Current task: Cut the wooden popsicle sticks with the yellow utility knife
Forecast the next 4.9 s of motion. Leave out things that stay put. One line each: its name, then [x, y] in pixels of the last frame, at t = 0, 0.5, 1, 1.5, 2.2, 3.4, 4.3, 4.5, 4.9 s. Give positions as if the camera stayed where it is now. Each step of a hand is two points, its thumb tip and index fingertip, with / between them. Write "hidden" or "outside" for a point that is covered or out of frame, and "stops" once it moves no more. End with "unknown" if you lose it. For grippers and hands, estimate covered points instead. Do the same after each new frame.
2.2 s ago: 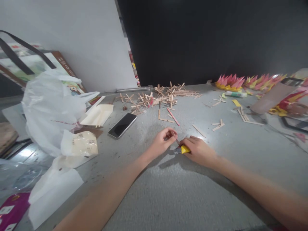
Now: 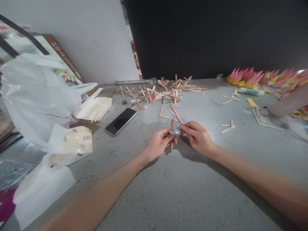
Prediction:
yellow utility knife: [182, 132] [183, 132] [183, 132] [183, 133] [183, 133] [190, 133] [186, 132] [186, 132] [189, 129]
left hand: [177, 133]/[176, 140] [178, 134]/[175, 140] [177, 134]/[175, 139] [177, 134]/[175, 140] [177, 135]/[175, 142] [178, 133]/[177, 141] [177, 134]/[172, 119] stops
right hand: [185, 132]/[176, 129] [185, 132]/[177, 130] [186, 132]/[177, 130] [186, 132]/[177, 130] [186, 133]/[178, 133] [192, 133]/[183, 131] [188, 133]/[186, 134] [188, 133]/[185, 134] [185, 134]/[181, 125]

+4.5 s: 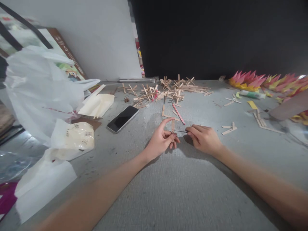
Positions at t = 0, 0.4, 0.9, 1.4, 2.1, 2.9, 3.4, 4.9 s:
yellow utility knife: [188, 132] [191, 129] [196, 117] [195, 117] [193, 121] [185, 133] stops
right hand: [189, 132]/[187, 134] [186, 133]/[183, 124] [193, 120]/[190, 119] [192, 122]/[189, 120] [191, 127]/[186, 119] [187, 135]/[178, 129] stops

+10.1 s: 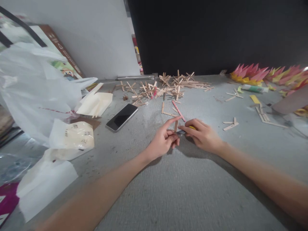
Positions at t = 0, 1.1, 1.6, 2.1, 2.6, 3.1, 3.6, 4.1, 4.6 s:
yellow utility knife: [190, 129] [184, 134] [184, 133] [181, 133] [183, 132] [183, 132] [182, 132] [183, 132] [184, 130]
left hand: [180, 134]/[180, 117] [177, 143]/[180, 130] [177, 142]/[179, 130] [176, 142]/[179, 131] [176, 141]/[178, 131] [176, 141]/[178, 130] [177, 140]/[178, 130] [182, 138]/[180, 122] [184, 136]/[182, 130]
right hand: [188, 133]/[178, 128] [186, 133]/[185, 137] [187, 132]/[184, 137] [186, 132]/[184, 136] [186, 132]/[184, 136] [188, 131]/[184, 136] [187, 132]/[184, 136] [186, 132]/[183, 135] [185, 132]/[184, 134]

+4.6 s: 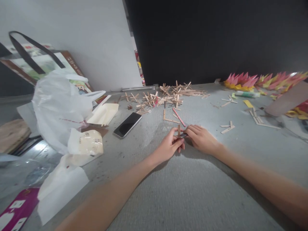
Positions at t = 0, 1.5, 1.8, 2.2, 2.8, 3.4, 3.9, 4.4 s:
left hand: [186, 139]/[183, 134] [177, 137]/[176, 140] [176, 137]/[177, 139] [176, 137]/[177, 138] [175, 138]/[174, 141] stops
right hand: [186, 136]/[185, 138] [192, 139]/[186, 137] [191, 140]/[186, 138] [191, 142]/[188, 139] [189, 141]/[192, 144] [189, 143]/[189, 142] [188, 140]/[189, 140] [191, 142]/[190, 141]

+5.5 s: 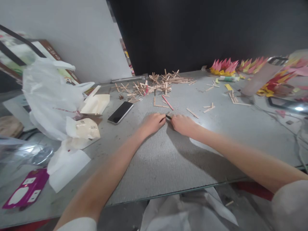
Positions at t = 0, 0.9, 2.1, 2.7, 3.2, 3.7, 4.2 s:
wooden popsicle stick piece: hidden [169, 110] [168, 111] [166, 112] [166, 112] [166, 115] [166, 117]
left hand: [164, 119]/[163, 123] [171, 116]/[170, 124] [170, 117]/[171, 126] [169, 116]/[170, 122] [169, 117]/[168, 117] [171, 119]/[165, 108] [171, 121]/[170, 112]

